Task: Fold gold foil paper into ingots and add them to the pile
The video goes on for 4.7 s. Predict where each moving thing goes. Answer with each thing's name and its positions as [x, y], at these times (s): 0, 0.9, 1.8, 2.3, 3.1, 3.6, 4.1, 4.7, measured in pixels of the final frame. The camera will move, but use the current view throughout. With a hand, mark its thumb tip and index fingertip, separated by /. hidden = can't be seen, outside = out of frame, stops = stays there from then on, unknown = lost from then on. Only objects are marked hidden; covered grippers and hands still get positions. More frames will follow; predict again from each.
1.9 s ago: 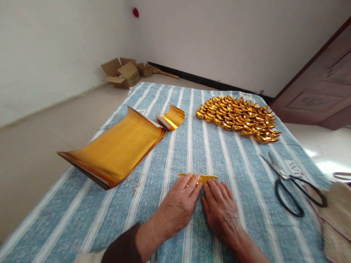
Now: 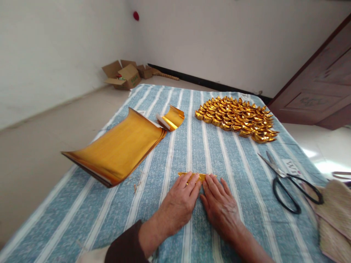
small folded gold foil paper: [199, 178] [199, 179] [196, 178] [199, 179] [201, 178] [199, 189] [196, 191] [195, 181]
left hand: [194, 194]/[202, 182] [197, 197]/[200, 182] [180, 183]/[184, 176] [192, 175]/[192, 180] [205, 177]/[199, 180] [200, 184]/[200, 186] [200, 188]/[198, 189] [195, 181]/[196, 179]
right hand: [204, 194]/[201, 181] [204, 194]/[201, 183] [204, 192]/[201, 182] [203, 192]/[200, 181] [210, 175]/[205, 173] [203, 178]/[201, 180] [198, 180]/[199, 183] [201, 188]/[194, 186]

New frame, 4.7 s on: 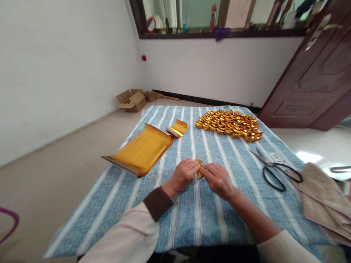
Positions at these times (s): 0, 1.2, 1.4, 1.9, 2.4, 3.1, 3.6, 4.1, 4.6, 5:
left hand: [200, 168]/[200, 169] [200, 180]/[200, 180] [199, 180]/[199, 180] [197, 179]/[200, 175] [198, 176]/[200, 170] [199, 175]/[200, 171] [199, 176]/[200, 171] [198, 174]/[200, 171] stops
right hand: [204, 172]/[199, 174] [204, 183]/[201, 185] [203, 180]/[202, 183] [202, 177]/[203, 183] [202, 177]/[203, 181] [202, 177]/[204, 181] [202, 176]/[204, 180] [202, 176]/[201, 180] stops

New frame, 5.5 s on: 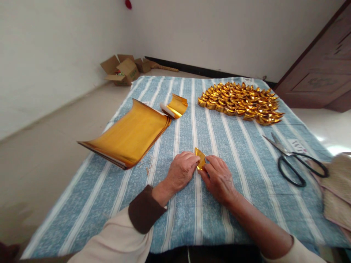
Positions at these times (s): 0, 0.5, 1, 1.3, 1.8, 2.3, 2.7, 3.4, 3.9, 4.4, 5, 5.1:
left hand: [198, 162]/[201, 161] [198, 162]/[201, 161] [198, 163]/[201, 162] [198, 162]/[201, 162] [198, 162]/[201, 161] [197, 163]/[201, 162] [197, 163]/[201, 162] [195, 155]/[196, 150] [200, 156]/[201, 158] [201, 155]/[201, 164] [199, 156]/[199, 162] [199, 155]/[199, 161]
right hand: [201, 168]/[202, 171] [200, 167]/[202, 170] [199, 168]/[202, 171] [199, 168]/[202, 171] [201, 168]/[203, 171] [206, 167]/[204, 170] [208, 167]/[203, 168] [203, 168]/[203, 170] [205, 171]/[202, 176] [205, 177]/[198, 182] [205, 171]/[204, 174] [205, 169]/[204, 169]

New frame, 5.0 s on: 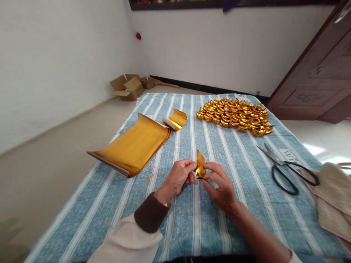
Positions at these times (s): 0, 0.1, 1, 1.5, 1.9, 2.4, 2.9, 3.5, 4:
small folded gold foil paper: [200, 165] [200, 164] [203, 163] [203, 162] [204, 163] [205, 163] [204, 163] [206, 170] [202, 176]
left hand: [197, 164]/[198, 170] [198, 164]/[198, 169] [201, 164]/[203, 169] [202, 164]/[203, 169] [203, 165]/[204, 170] [204, 168]/[203, 171] [202, 166]/[202, 170] [202, 169]/[204, 170] [199, 175]/[203, 175]
right hand: [203, 178]/[202, 181] [203, 177]/[202, 176] [205, 169]/[206, 176] [206, 168]/[207, 176] [205, 169]/[206, 176] [203, 172]/[203, 177] [202, 172]/[208, 168] [210, 171]/[204, 172] [206, 180]/[201, 182]

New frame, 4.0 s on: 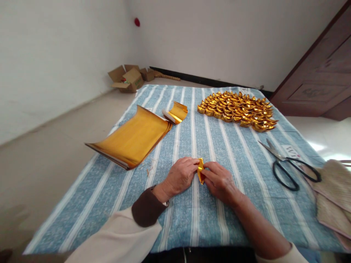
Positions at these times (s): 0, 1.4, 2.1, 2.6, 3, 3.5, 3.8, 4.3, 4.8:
small folded gold foil paper: [201, 170] [200, 165] [199, 165] [199, 163] stops
left hand: [198, 169]/[202, 169] [198, 170]/[201, 168] [194, 160]/[195, 163] [197, 162]/[195, 161] [196, 161]/[195, 159] [198, 161]/[196, 160] stops
right hand: [205, 174]/[200, 176] [200, 167]/[201, 172] [200, 167]/[202, 172] [200, 166]/[201, 170] [198, 163]/[201, 169] [201, 161]/[204, 168] [202, 161]/[205, 168] [202, 162]/[206, 169] [199, 165]/[202, 171]

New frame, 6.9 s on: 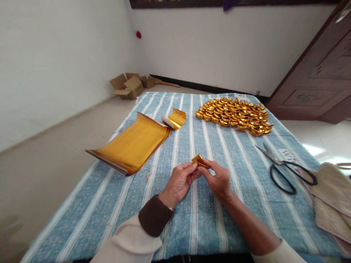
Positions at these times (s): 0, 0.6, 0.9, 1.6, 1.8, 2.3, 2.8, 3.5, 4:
right hand: [200, 167]/[200, 160] [199, 169]/[198, 162] [200, 168]/[199, 161] [199, 169]/[198, 161] [198, 170]/[197, 162] [200, 170]/[195, 165] [201, 170]/[196, 164] [198, 173]/[194, 170] [200, 172]/[195, 169]

